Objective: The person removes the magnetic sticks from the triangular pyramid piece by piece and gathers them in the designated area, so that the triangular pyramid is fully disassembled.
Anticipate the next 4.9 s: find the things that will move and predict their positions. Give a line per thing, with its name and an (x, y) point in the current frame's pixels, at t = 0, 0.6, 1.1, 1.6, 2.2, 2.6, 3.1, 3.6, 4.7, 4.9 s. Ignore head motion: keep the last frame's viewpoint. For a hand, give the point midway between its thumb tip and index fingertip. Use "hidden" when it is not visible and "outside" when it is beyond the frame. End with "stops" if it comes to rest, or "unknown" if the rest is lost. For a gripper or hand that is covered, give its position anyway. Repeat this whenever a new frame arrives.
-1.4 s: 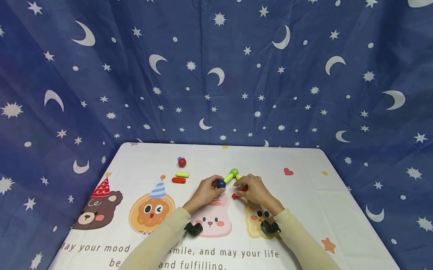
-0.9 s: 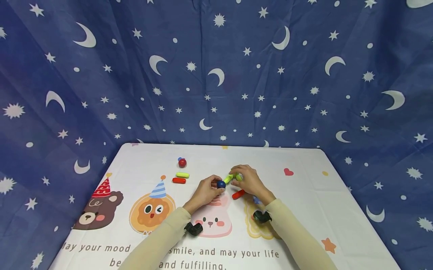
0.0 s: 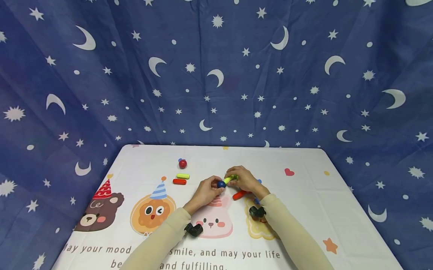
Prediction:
blue magnetic ball: (221, 184) (217, 185) (200, 178) (182, 170) (173, 166) stops
left hand: (222, 185) (218, 185) (201, 178) (183, 169) (172, 166) (174, 165) (174, 166) (174, 162) (216, 171) (221, 172)

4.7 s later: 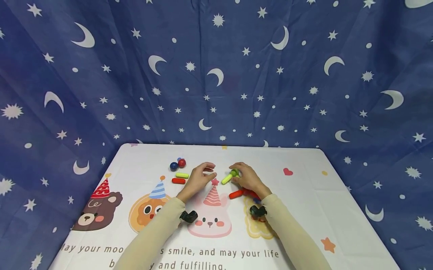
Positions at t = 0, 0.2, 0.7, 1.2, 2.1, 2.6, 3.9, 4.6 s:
yellow-green magnetic stick: (227, 178) (227, 178) (228, 178) (227, 177) (222, 178) (216, 179) (182, 185) (177, 185)
left hand: (215, 170) (220, 172) (225, 174) (229, 176) (224, 179) (217, 180) (184, 186) (178, 187)

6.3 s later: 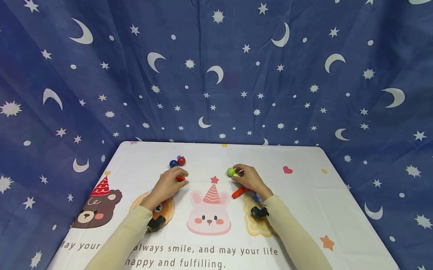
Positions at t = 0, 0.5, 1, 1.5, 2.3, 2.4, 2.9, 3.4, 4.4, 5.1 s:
green magnetic ball: (231, 172) (231, 172) (231, 172) (231, 172) (229, 173) (228, 173) (227, 174) (218, 167) (185, 161) (164, 164)
left hand: (187, 179) (205, 175) (217, 170) (225, 170) (231, 173) (230, 174) (229, 174) (220, 167) (186, 160) (165, 164)

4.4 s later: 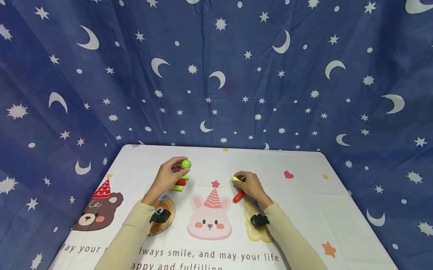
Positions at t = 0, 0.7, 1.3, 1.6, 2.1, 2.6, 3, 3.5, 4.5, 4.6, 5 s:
green magnetic ball: (186, 164) (165, 167) stops
left hand: (188, 164) (166, 167) (166, 169) (167, 168) (164, 167) (173, 160) (194, 165) (215, 172) (236, 182) stops
right hand: (233, 179) (233, 179) (233, 179) (233, 179) (232, 179) (233, 180) (236, 180) (241, 182) (243, 187) stops

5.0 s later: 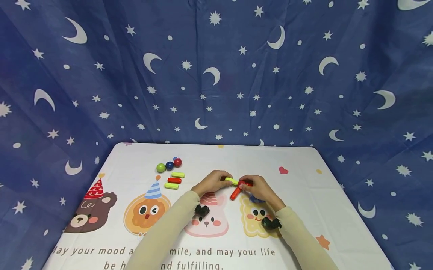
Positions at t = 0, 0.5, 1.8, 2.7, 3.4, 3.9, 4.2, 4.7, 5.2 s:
yellow-green magnetic stick: (231, 181) (229, 180) (207, 181) (187, 185) (173, 188) (170, 187) (169, 188) stops
left hand: (232, 182) (230, 181) (207, 182) (188, 186) (174, 189) (169, 188) stops

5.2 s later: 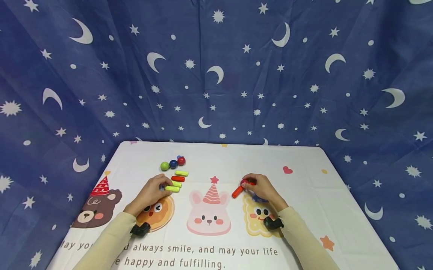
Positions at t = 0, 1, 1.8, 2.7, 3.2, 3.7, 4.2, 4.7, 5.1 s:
red magnetic stick: (237, 192) (236, 191) (234, 189) (234, 185) (228, 184) (217, 178) (201, 171) (181, 166) (165, 167)
left hand: (171, 189) (198, 181) (224, 184) (235, 186) (231, 185) (220, 179) (203, 172) (183, 166) (168, 167)

